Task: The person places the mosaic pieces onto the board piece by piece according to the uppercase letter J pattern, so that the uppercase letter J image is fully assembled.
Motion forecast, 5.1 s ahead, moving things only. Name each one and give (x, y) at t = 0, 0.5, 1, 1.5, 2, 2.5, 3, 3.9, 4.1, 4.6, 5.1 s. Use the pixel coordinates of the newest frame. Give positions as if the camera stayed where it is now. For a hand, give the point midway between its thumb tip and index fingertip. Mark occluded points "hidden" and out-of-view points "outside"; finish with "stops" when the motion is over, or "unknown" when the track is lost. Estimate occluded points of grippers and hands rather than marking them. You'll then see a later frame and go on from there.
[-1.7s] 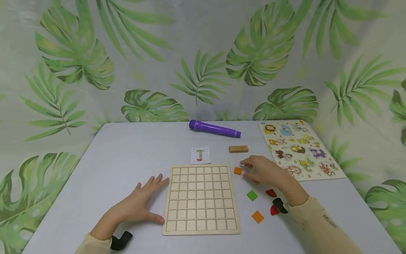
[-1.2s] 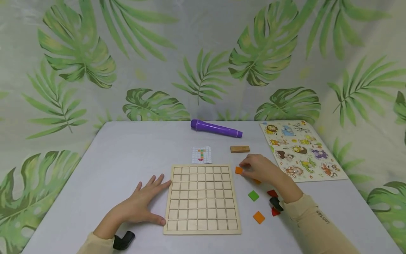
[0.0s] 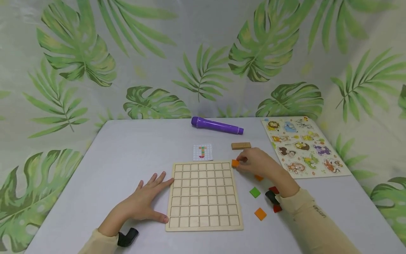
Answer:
orange square tile: (235, 164) (214, 166) (198, 172) (195, 173) stops
right hand: (239, 163) (218, 166) (202, 172) (200, 173) (200, 174) (199, 175) (201, 172) (255, 166) (256, 173) (255, 190) (253, 192)

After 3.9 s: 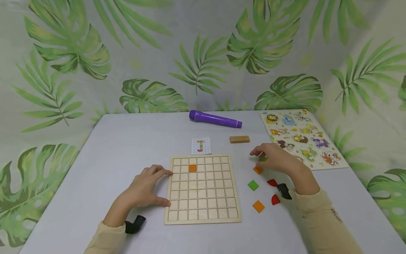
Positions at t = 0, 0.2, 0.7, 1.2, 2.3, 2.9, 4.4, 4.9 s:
green square tile: (253, 185) (253, 185) (253, 185) (253, 185) (241, 174) (218, 165) (201, 167) (201, 167)
right hand: (254, 160) (255, 167) (253, 183) (252, 186) (242, 175) (219, 165) (202, 169) (202, 168)

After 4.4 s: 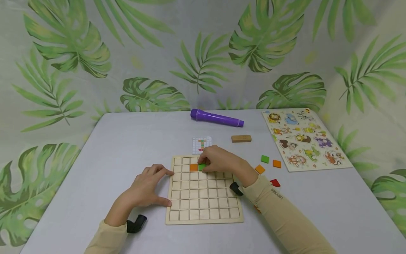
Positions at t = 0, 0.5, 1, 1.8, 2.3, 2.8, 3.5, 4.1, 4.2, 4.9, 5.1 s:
orange square tile: (260, 169) (260, 169) (260, 169) (260, 169) (260, 169) (260, 169) (258, 168) (253, 167) (250, 167) (232, 164) (226, 164)
right hand: (203, 168) (203, 168) (212, 162) (242, 154) (257, 157) (261, 165) (260, 169) (255, 168) (253, 168) (235, 165) (229, 165)

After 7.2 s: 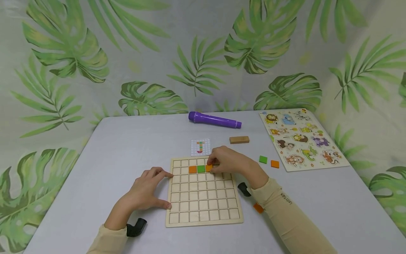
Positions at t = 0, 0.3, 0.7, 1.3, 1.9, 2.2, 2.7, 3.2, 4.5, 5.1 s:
orange square tile: (275, 164) (275, 164) (275, 164) (275, 164) (275, 164) (275, 164) (275, 163) (275, 163) (268, 161) (246, 163)
right hand: (212, 168) (212, 169) (212, 167) (225, 161) (262, 153) (270, 157) (272, 162) (273, 164) (267, 162) (246, 163)

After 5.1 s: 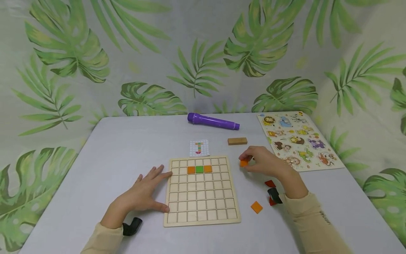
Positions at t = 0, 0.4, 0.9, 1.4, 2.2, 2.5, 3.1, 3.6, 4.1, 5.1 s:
orange square tile: (244, 163) (227, 165) (213, 168) (203, 173) (200, 177) stops
right hand: (244, 164) (227, 166) (214, 169) (204, 174) (202, 177) (201, 178) (202, 178) (203, 177) (229, 168) (254, 159)

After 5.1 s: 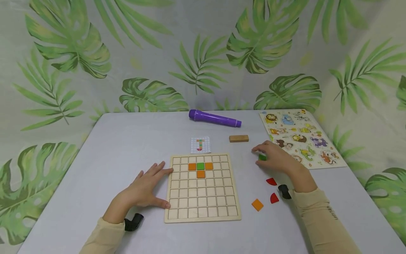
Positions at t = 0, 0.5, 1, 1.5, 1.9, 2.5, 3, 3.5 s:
green square tile: (262, 157) (262, 157) (262, 157) (260, 157) (254, 159) (239, 161) (225, 166) (211, 173)
right hand: (256, 157) (260, 157) (261, 158) (260, 159) (254, 159) (240, 162) (226, 167) (212, 175)

